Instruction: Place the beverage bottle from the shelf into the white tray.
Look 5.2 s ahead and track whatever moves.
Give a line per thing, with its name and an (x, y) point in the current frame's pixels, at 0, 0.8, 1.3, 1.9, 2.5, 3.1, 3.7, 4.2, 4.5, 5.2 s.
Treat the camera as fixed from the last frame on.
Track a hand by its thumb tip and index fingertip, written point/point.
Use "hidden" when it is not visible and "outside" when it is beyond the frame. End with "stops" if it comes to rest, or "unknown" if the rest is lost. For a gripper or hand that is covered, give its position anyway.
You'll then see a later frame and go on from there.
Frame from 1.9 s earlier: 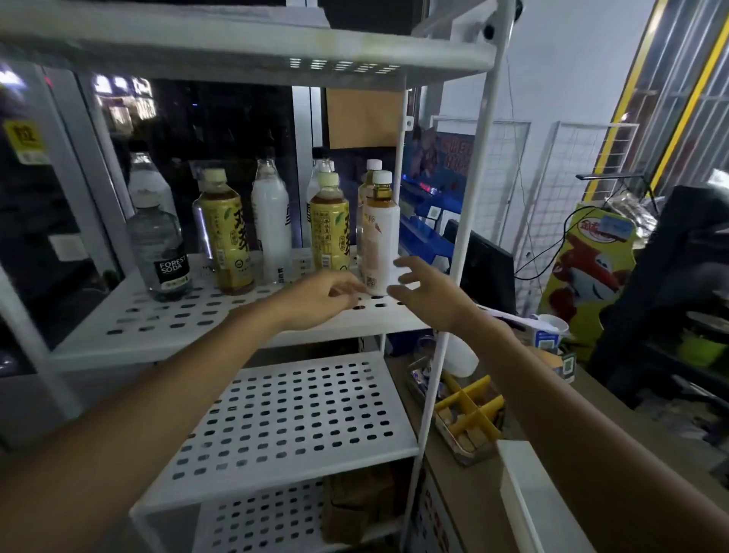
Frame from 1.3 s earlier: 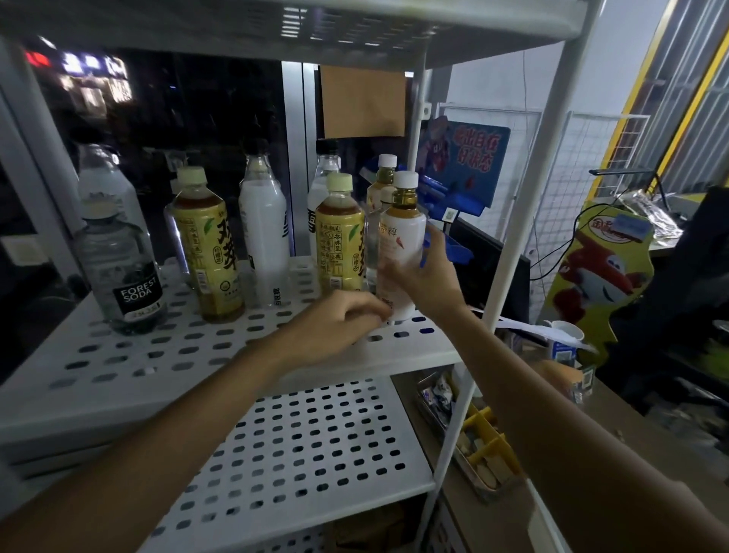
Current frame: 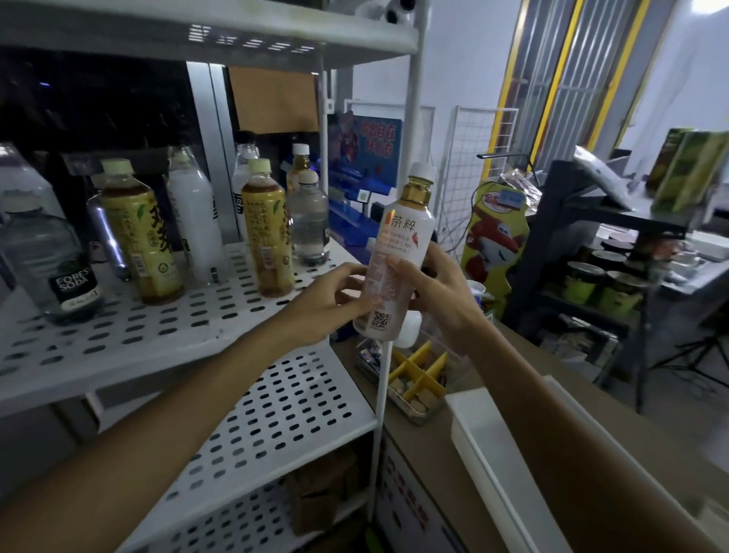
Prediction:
white-label tea bottle: (395, 258) (601, 394) (576, 428) (562, 429) (519, 423) (509, 422) (502, 424) stops
left hand: (388, 297)/(385, 274) (605, 449)/(570, 408) (548, 428)/(546, 416) (548, 442)/(532, 411) (500, 434)/(514, 426) (505, 425)/(497, 428) (501, 417)/(507, 415) (475, 391)/(479, 385) (423, 359)/(425, 359) (299, 307)/(304, 305)
right hand: (398, 262)/(401, 251) (589, 390)/(603, 384) (579, 413)/(597, 421) (552, 412)/(562, 420) (515, 417)/(517, 425) (512, 416)/(514, 427) (505, 431)/(511, 428) (484, 393)/(487, 388) (439, 360)/(438, 353) (330, 311)/(325, 300)

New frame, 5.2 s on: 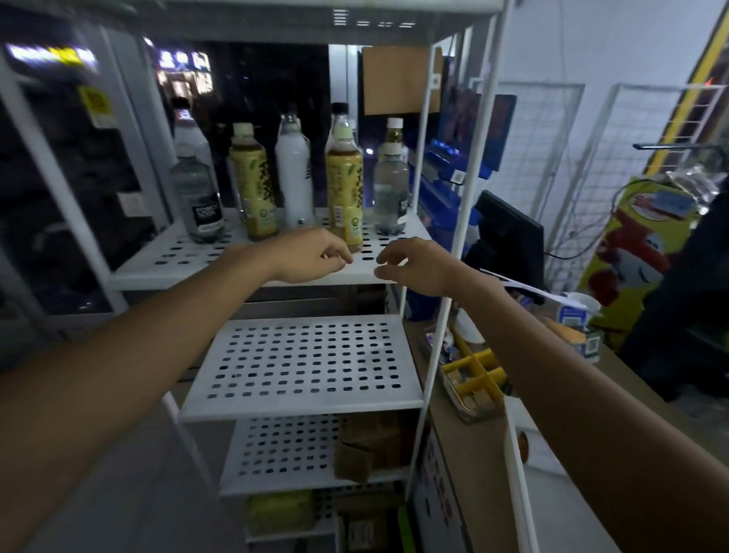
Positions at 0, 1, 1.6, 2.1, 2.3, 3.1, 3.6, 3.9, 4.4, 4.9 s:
yellow-label tea bottle: (345, 192) (343, 188) (380, 197) (520, 270) (584, 314) (620, 451) (595, 501) (594, 498) (582, 499) (582, 499)
left hand: (345, 258)/(353, 260) (316, 232)/(330, 220) (372, 242)/(370, 219) (495, 313)/(488, 275) (553, 361)/(548, 318) (585, 440)/(597, 433) (564, 475)/(581, 480) (561, 482)/(568, 487) (569, 443)/(578, 453) (572, 381)/(573, 387)
right hand: (371, 268)/(374, 261) (338, 194)/(354, 182) (376, 198)/(399, 188) (516, 259)/(532, 262) (578, 301)/(595, 311) (614, 438)/(635, 463) (588, 480)/(599, 511) (585, 470)/(597, 505) (609, 469)/(604, 478) (583, 404)/(594, 403)

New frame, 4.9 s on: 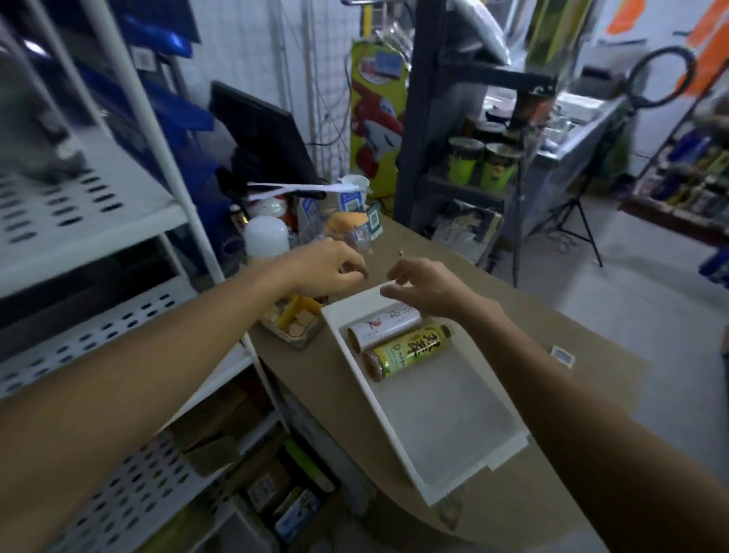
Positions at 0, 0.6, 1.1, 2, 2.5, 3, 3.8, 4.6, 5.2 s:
clear Forest Soda bottle: (36, 131) (36, 131) (36, 131) (36, 131) (5, 97) outside (183, 189) (427, 275) (448, 342)
left hand: (364, 274)/(367, 277) (145, 269)/(167, 264) outside outside/(7, 171) outside/(2, 172) outside (182, 257)/(149, 211) (427, 323)/(406, 291) (428, 342)/(439, 331)
right hand: (380, 289)/(387, 282) (212, 257)/(222, 241) (18, 218)/(39, 202) outside/(43, 87) outside/(11, 93) outside (160, 210)/(165, 184) (445, 288)/(444, 268) (457, 337)/(450, 346)

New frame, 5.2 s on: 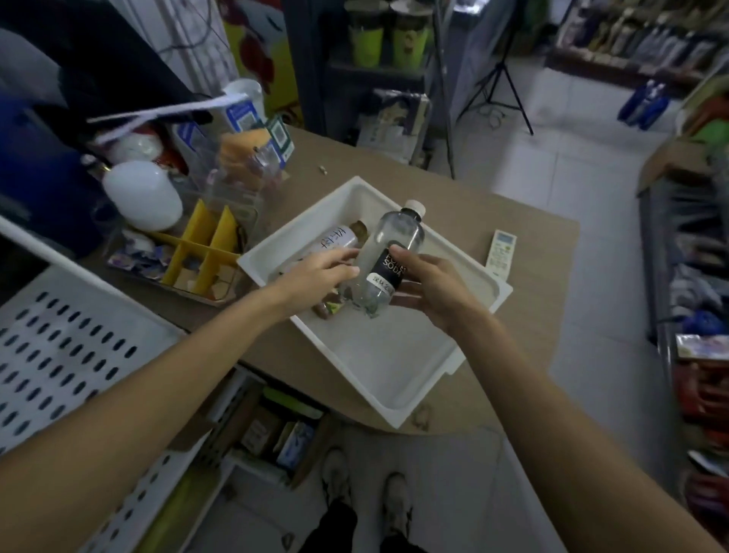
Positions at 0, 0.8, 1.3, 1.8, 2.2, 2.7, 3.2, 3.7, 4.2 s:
clear Forest Soda bottle: (385, 260) (380, 294) stops
left hand: (359, 270)/(370, 253) (353, 304)/(364, 286) (349, 305)/(362, 285) (257, 278)/(268, 276) outside/(3, 298) outside unknown
right hand: (391, 254)/(387, 264) (375, 278)/(377, 292) (363, 285)/(371, 274) (284, 264)/(284, 250) (87, 287)/(90, 271) outside outside outside outside

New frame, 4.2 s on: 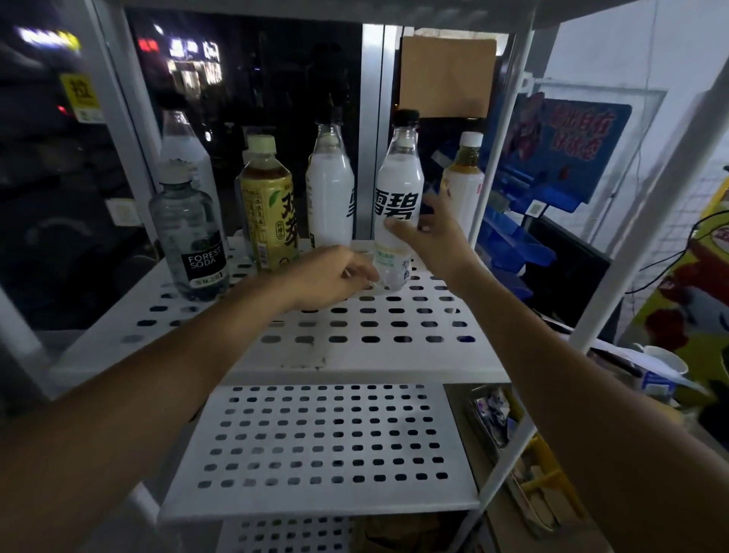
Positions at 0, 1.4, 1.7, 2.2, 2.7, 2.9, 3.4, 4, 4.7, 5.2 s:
white Sprite bottle with black cap: (398, 204) (441, 281) (549, 376) outside outside outside outside outside outside outside
left hand: (369, 279)/(381, 279) (435, 341)/(418, 318) (543, 455)/(505, 412) outside outside outside outside outside outside outside
right hand: (389, 222)/(413, 201) (435, 289)/(433, 274) (547, 395)/(543, 364) outside outside outside outside outside outside outside

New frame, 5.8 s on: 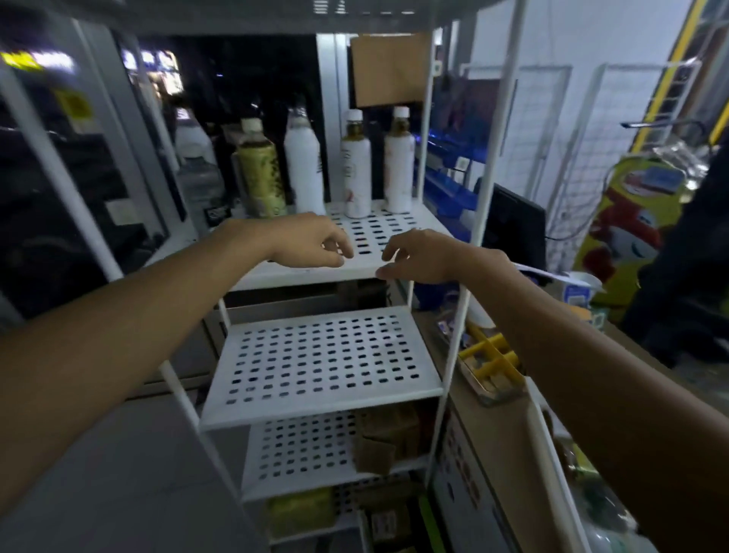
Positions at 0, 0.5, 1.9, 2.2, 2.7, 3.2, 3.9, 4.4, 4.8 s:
white Sprite bottle with black cap: (304, 162) (304, 162) (311, 167) (314, 175) (320, 185) (437, 280) (640, 461) (659, 471) (629, 449)
left hand: (345, 259)/(353, 258) (265, 237)/(276, 235) (273, 229)/(284, 230) (262, 213)/(271, 212) (312, 242)/(297, 219) (411, 323)/(404, 299) (627, 526)/(597, 456) (624, 501)/(626, 461) (592, 448)/(601, 424)
right hand: (374, 273)/(381, 258) (297, 241)/(309, 234) (297, 188)/(321, 171) (299, 192)/(320, 176) (297, 205)/(329, 194) (433, 281)/(429, 276) (631, 464)/(628, 455) (655, 466)/(652, 471) (633, 443)/(628, 455)

